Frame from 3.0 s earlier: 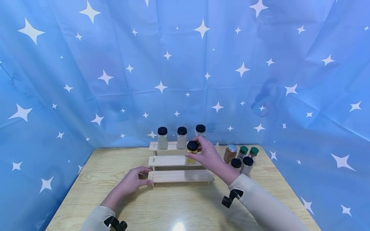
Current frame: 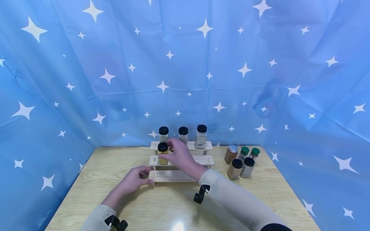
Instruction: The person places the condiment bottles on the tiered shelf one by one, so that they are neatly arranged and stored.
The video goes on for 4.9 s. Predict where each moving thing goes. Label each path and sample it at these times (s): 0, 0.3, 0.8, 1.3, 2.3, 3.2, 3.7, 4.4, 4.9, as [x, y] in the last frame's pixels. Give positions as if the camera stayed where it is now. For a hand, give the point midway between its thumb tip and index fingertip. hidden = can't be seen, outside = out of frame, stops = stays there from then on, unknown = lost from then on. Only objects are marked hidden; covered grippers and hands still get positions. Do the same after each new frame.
black-lidded jar of gray spice: [247, 167] [247, 167] [247, 167] [247, 167] [247, 167] [248, 167] [248, 167] [252, 164] [253, 158]
right hand: [166, 151] [172, 151] [194, 151] [231, 152] [254, 159] [253, 160] [252, 160] [258, 158] [259, 151]

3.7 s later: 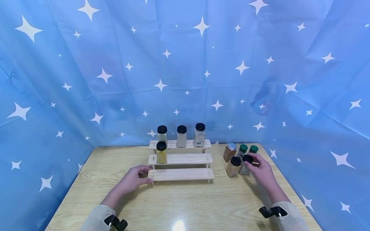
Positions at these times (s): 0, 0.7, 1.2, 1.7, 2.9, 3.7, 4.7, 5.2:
black-lidded jar of gray spice: [246, 164] [250, 161] [252, 155] [244, 150] [204, 149] [187, 151] [183, 152] [183, 152]
right hand: [251, 157] [256, 155] [257, 149] [248, 144] [208, 144] [190, 146] [185, 146] [185, 146]

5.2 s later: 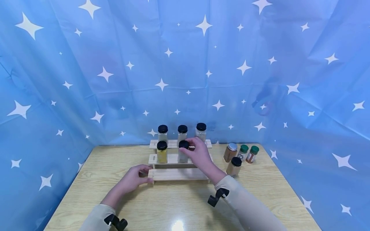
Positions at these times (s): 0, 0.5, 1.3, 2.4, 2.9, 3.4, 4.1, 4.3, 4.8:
right hand: [186, 145] [185, 146] [202, 150] [241, 159] [240, 161] [240, 162] [239, 163] [238, 162] [232, 157]

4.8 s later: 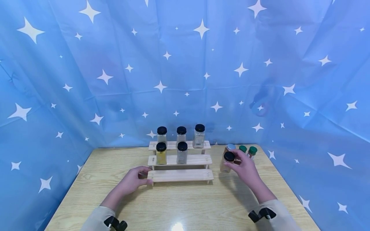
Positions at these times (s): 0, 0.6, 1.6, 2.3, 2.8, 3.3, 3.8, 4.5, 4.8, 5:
black-lidded jar of tan spice: [227, 162] [217, 155] [204, 153] [200, 154] stops
right hand: [231, 158] [220, 150] [207, 149] [203, 149] [203, 148] [203, 148] [206, 148] [230, 148] [241, 149] [247, 149]

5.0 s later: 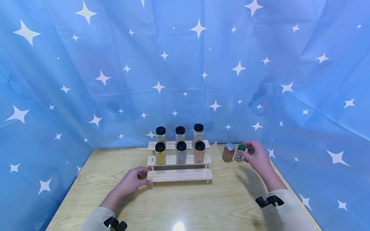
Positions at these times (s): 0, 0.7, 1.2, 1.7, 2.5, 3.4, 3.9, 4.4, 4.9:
green-capped bottle of red spice: [250, 153] [250, 153] [250, 153] [250, 153] [250, 152] [231, 156] [217, 163] [199, 168] [187, 169]
right hand: [246, 148] [255, 147] [255, 147] [256, 147] [255, 145] [236, 151] [221, 158] [203, 163] [190, 165]

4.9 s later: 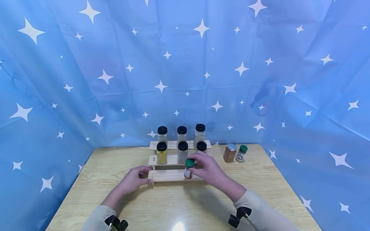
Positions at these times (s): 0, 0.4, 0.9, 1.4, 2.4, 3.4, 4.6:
green-capped bottle of red spice: [189, 169] [179, 169] [172, 170] [165, 171] stops
right hand: [192, 165] [182, 165] [174, 166] [167, 167] [164, 166] [177, 167] [249, 148]

